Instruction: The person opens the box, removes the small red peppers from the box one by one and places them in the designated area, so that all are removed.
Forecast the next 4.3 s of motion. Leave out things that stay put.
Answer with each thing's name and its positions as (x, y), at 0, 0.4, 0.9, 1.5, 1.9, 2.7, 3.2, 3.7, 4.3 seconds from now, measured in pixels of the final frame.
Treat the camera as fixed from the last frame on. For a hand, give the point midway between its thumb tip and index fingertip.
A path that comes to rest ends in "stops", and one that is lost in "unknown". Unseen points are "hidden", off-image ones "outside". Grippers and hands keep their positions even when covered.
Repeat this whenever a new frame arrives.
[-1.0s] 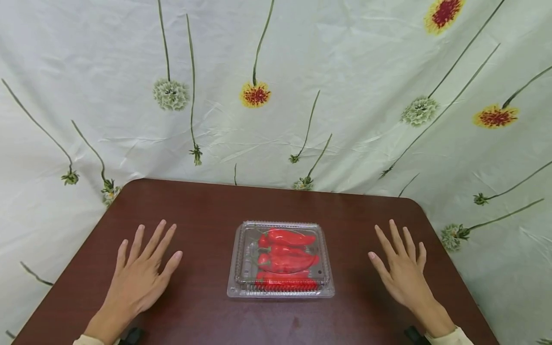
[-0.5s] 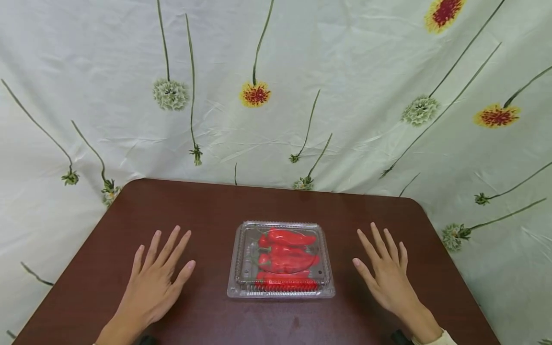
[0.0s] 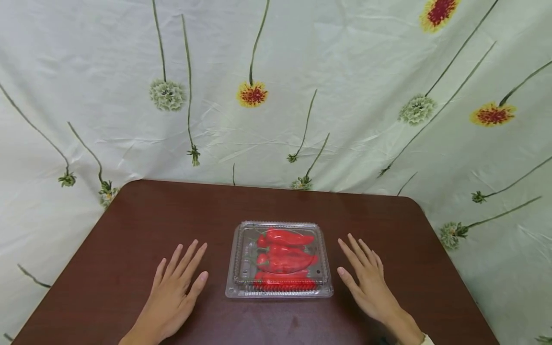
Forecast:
left hand: (197, 258) (206, 268) (216, 272) (218, 275) (219, 277) (225, 282) (225, 285) (222, 281) (220, 270)
right hand: (327, 254) (322, 261) (319, 273) (318, 281) (317, 282) (316, 281) (317, 281) (317, 281) (322, 275)

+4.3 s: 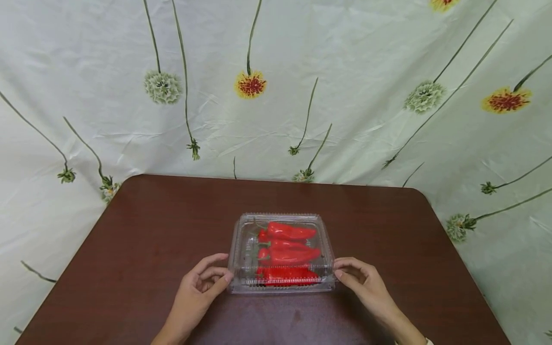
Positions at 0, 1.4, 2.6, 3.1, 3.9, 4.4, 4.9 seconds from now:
clear plastic clamshell box: (281, 254) (280, 249) (280, 240) (281, 238) (280, 240) stops
left hand: (221, 266) (217, 229) (226, 187) (229, 179) (230, 184) (234, 195) (234, 201)
right hand: (324, 270) (326, 235) (318, 190) (315, 185) (309, 190) (307, 197) (307, 203)

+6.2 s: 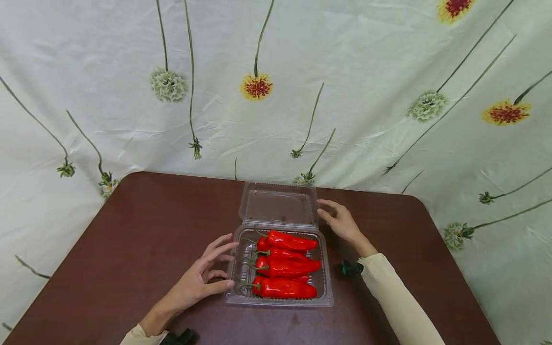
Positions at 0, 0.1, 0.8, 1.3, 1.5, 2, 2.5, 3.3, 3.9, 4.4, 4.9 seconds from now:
right hand: (307, 206) (307, 206) (308, 208) (295, 230) (287, 241) (266, 273) (262, 287) (261, 290) (264, 291) stops

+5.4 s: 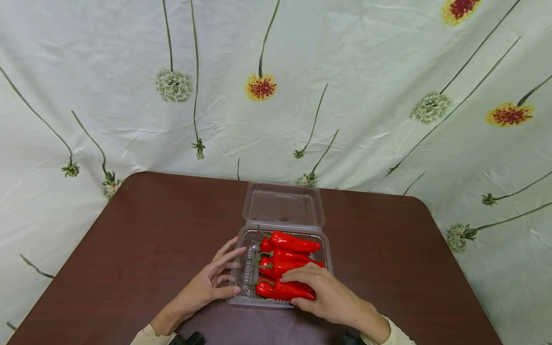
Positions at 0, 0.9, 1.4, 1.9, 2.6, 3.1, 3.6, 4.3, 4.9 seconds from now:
small red pepper: (296, 289) (304, 283) (317, 266) (334, 241) (356, 235) (356, 239) stops
right hand: (274, 291) (283, 282) (295, 264) (312, 241) (335, 222) (337, 224) stops

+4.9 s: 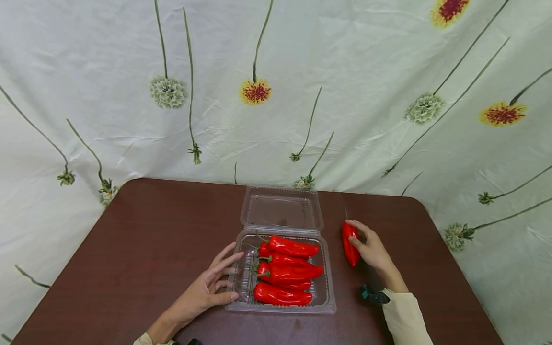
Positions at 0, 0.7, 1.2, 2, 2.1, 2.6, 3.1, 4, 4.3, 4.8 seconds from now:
right hand: (336, 230) (335, 230) (336, 227) (302, 244) (298, 248) (278, 274) (269, 277) (270, 280) (270, 279) (273, 275)

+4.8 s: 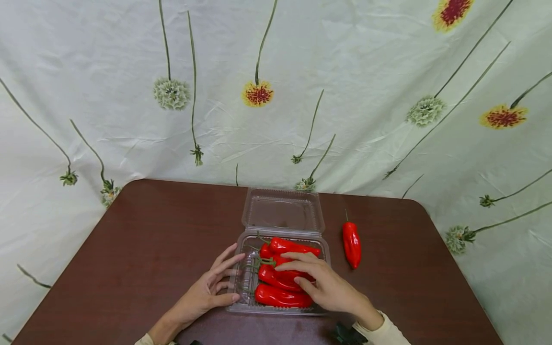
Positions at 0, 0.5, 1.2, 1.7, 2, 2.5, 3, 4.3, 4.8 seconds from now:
small red pepper: (297, 271) (309, 260) (345, 239) (359, 236) (364, 236) (368, 239) (369, 241) stops
right hand: (274, 276) (284, 261) (327, 228) (344, 222) (348, 222) (352, 225) (354, 226) (351, 231) (353, 231)

